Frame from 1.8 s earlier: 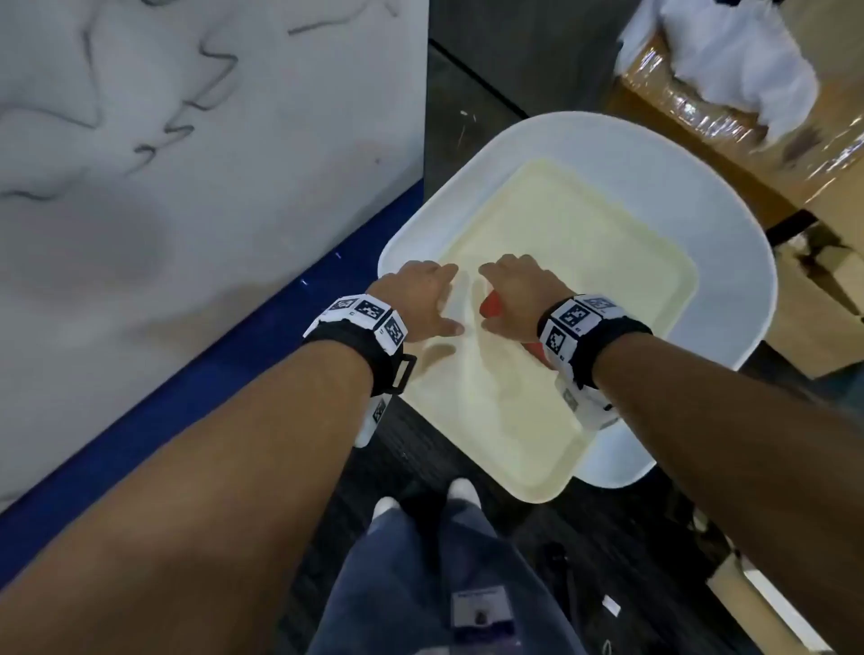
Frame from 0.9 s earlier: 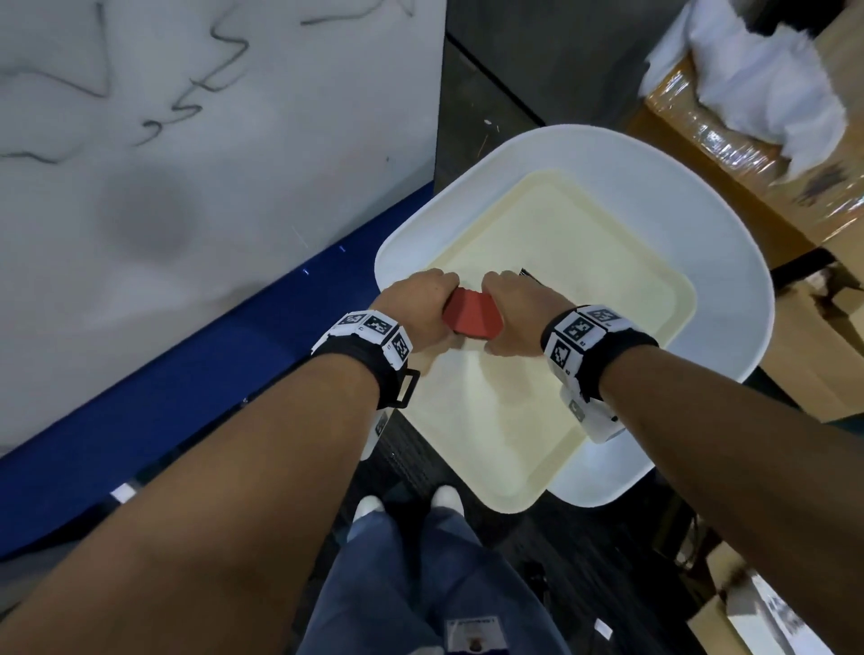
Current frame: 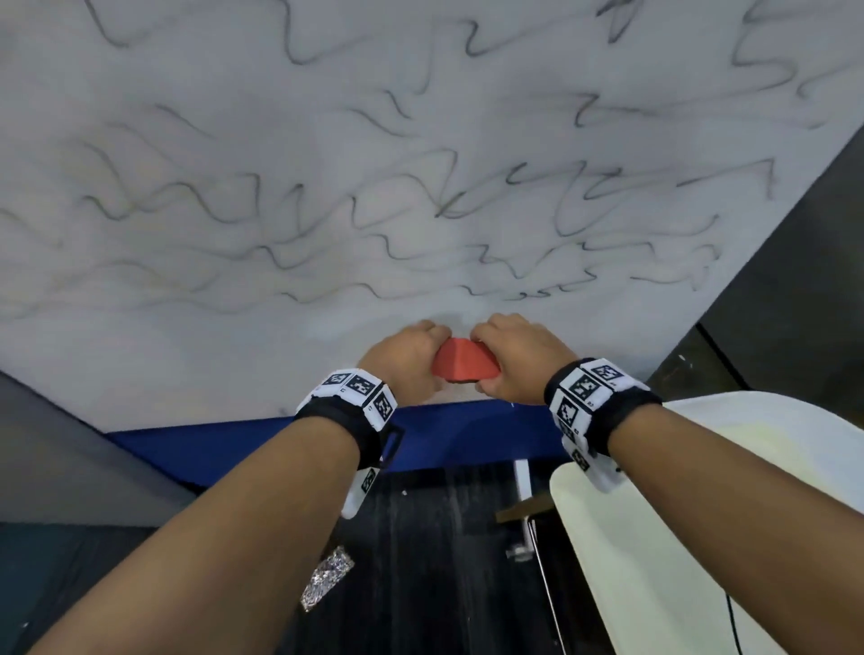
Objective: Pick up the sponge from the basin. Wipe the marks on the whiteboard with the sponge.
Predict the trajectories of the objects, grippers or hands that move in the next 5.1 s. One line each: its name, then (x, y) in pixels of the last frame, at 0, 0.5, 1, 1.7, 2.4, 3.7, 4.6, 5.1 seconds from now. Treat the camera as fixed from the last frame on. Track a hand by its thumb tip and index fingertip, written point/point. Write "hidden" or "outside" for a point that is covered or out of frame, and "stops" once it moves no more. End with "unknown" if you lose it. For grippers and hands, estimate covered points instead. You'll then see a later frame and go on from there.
red sponge: (464, 361) (294, 247) (57, 66) outside outside outside outside outside
left hand: (446, 382)/(447, 341) (270, 277)/(279, 225) (52, 122)/(36, 15) outside outside outside outside outside
right hand: (476, 386)/(474, 346) (306, 277)/(310, 233) (83, 115)/(65, 29) outside outside outside outside outside

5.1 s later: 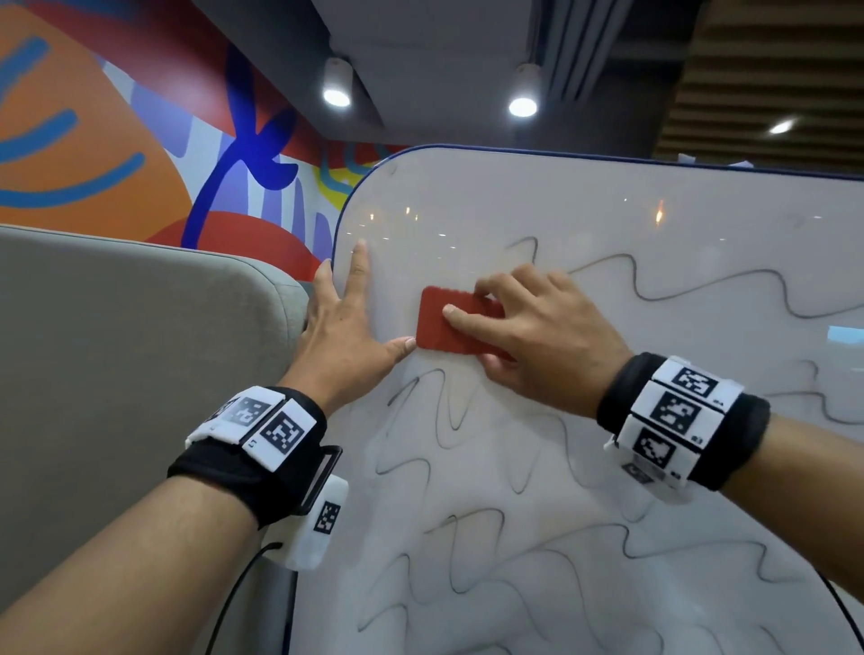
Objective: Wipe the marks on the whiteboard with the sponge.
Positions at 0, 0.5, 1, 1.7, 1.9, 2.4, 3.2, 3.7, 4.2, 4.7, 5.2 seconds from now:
red sponge: (468, 323) (512, 273) (530, 255) (535, 281) (522, 307) (505, 332) (516, 346) (528, 285) (497, 312) (466, 382) (455, 350)
left hand: (414, 335)/(357, 237) (414, 335)/(372, 243) (439, 337)/(420, 249) (439, 338)/(421, 252) (439, 338)/(420, 252) (431, 339)/(420, 256) (430, 342)/(419, 261) (424, 342)/(419, 263) (416, 351)/(416, 275) (382, 375)/(404, 301) (377, 380)/(401, 304)
right hand: (495, 356)/(463, 310) (530, 305)/(510, 261) (542, 293)/(529, 245) (552, 319)/(534, 271) (541, 343)/(523, 296) (529, 368)/(504, 327) (542, 378)/(513, 338) (544, 324)/(527, 277) (527, 352)/(497, 306) (502, 414)/(464, 375) (485, 381)/(454, 342)

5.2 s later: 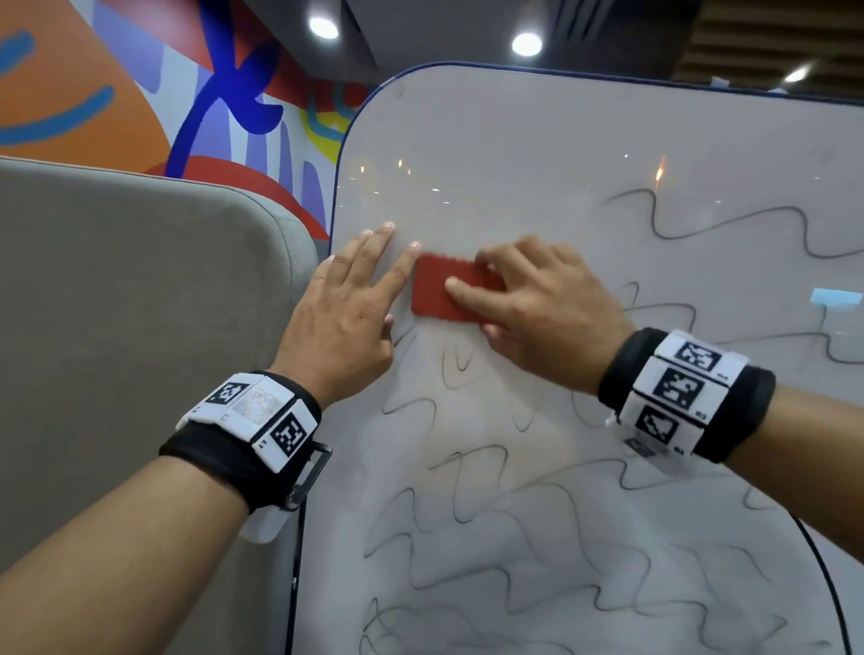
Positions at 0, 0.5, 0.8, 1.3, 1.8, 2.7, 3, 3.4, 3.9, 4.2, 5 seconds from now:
red sponge: (464, 290) (494, 252) (527, 248) (549, 276) (567, 284) (642, 204) (629, 225) (647, 221) (632, 286) (651, 242) (689, 243)
left hand: (383, 321)/(408, 242) (401, 318)/(404, 242) (434, 307)/(429, 233) (466, 295)/(460, 222) (499, 299)/(503, 225) (529, 294)/(534, 222) (540, 286)/(555, 196) (563, 292)/(578, 194) (534, 304)/(581, 194) (552, 297)/(579, 196) (602, 316)/(639, 189)
right hand: (495, 322)/(463, 282) (520, 296)/(494, 246) (550, 293)/(526, 244) (580, 314)/(551, 270) (599, 324)/(573, 280) (664, 253)/(650, 194) (653, 273)/(634, 217) (672, 273)/(654, 219) (667, 328)/(642, 285) (676, 293)/(661, 245) (720, 294)/(711, 247)

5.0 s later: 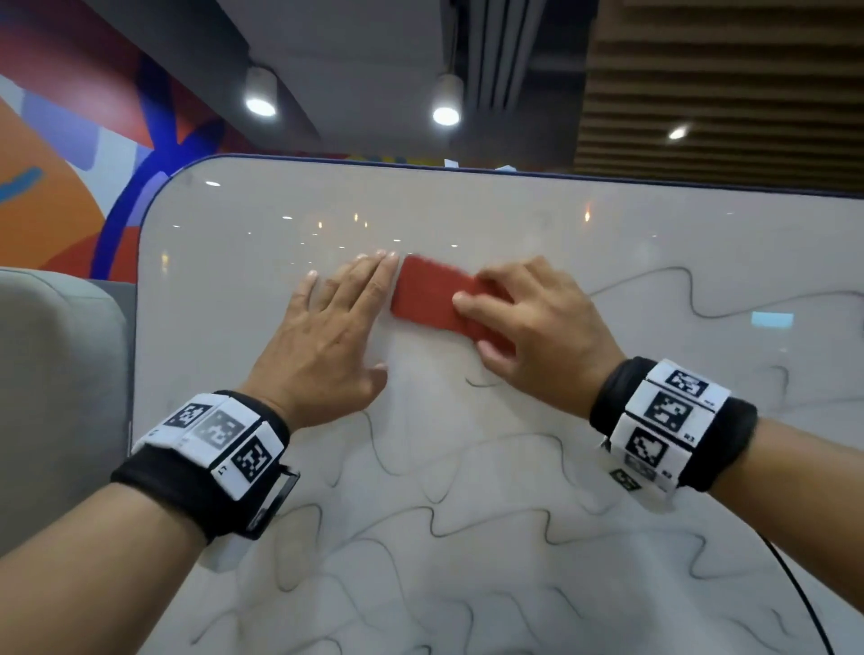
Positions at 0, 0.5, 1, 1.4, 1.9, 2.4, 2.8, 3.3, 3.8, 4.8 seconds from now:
red sponge: (450, 297) (437, 337) (453, 297) (447, 333) (468, 325) (506, 322) (519, 315) (502, 300) (538, 365) (557, 334)
left hand: (385, 368)/(389, 255) (414, 376)/(401, 262) (420, 340)/(429, 267) (402, 356)/(437, 296) (429, 353)/(471, 298) (466, 354)/(509, 301) (479, 344)/(522, 293) (473, 341)/(509, 285) (496, 386)/(543, 340) (519, 364)/(565, 315)
right hand: (485, 340)/(467, 299) (479, 373)/(451, 336) (558, 348)/(574, 262) (567, 353)/(572, 282) (576, 366)/(578, 292) (581, 377)/(581, 304) (593, 376)/(606, 295) (603, 376)/(613, 294) (612, 379)/(622, 294) (662, 379)/(672, 295)

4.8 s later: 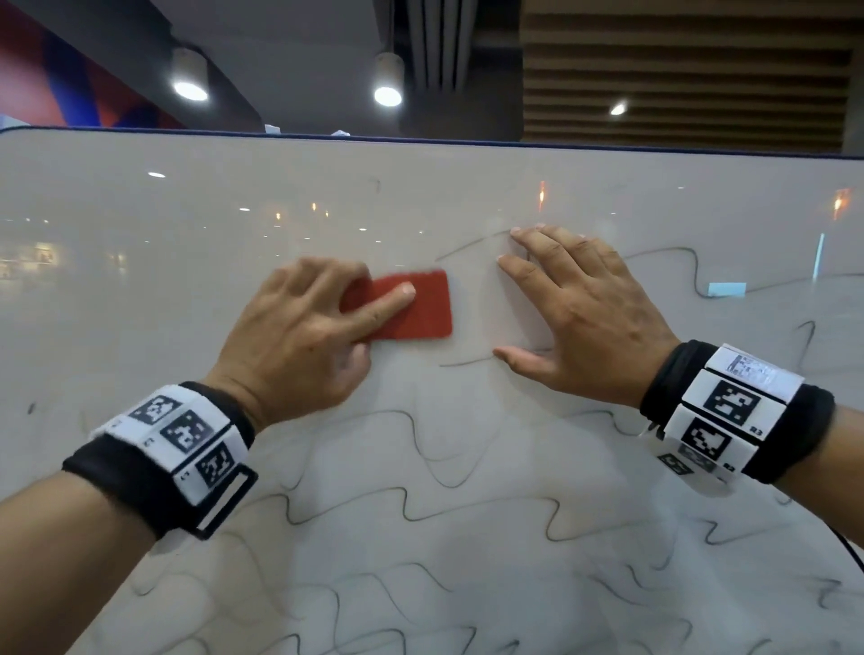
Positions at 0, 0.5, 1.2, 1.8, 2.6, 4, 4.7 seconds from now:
red sponge: (394, 307) (430, 374) (445, 323) (460, 281) (508, 306) (543, 383) (567, 352)
left hand: (356, 340)/(401, 286) (386, 394)/(437, 354) (404, 351)/(447, 299) (425, 318)/(461, 257) (462, 335)/(512, 280) (493, 410)/(548, 360) (521, 376)/(572, 327)
right hand: (502, 345)/(514, 260) (523, 358)/(528, 273) (525, 359)/(528, 273) (547, 352)/(556, 264) (568, 355)/(580, 265) (608, 386)/(614, 260) (639, 388)/(647, 265)

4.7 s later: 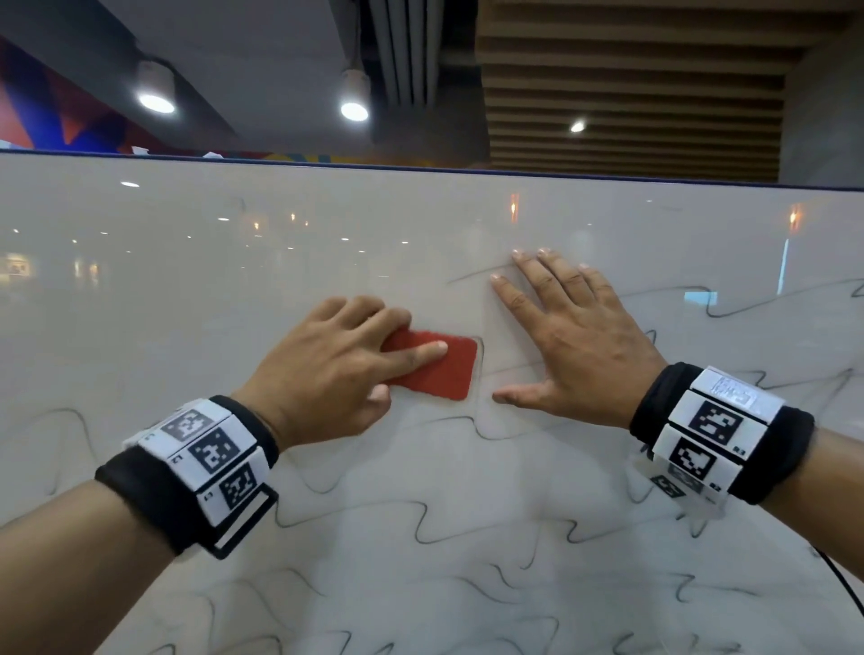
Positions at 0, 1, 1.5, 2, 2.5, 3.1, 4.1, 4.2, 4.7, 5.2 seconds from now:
red sponge: (425, 361) (437, 280) (487, 323) (499, 278) (533, 288) (539, 363) (576, 364) (560, 315) (589, 338) (597, 311)
left hand: (381, 384)/(431, 336) (412, 330)/(436, 263) (448, 361)/(486, 301) (471, 325)/(487, 255) (496, 334)/(527, 268) (494, 386)/(543, 337) (529, 383)/(576, 338) (523, 350)/(556, 290) (548, 371)/(594, 310) (538, 389)/(525, 261)
right hand: (494, 394)/(505, 278) (524, 390)/(534, 275) (536, 396)/(544, 279) (570, 398)/(587, 282) (590, 397)/(605, 283) (598, 400)/(612, 283) (632, 401)/(645, 283) (632, 401)/(645, 283) (624, 411)/(637, 288) (630, 356)/(623, 292)

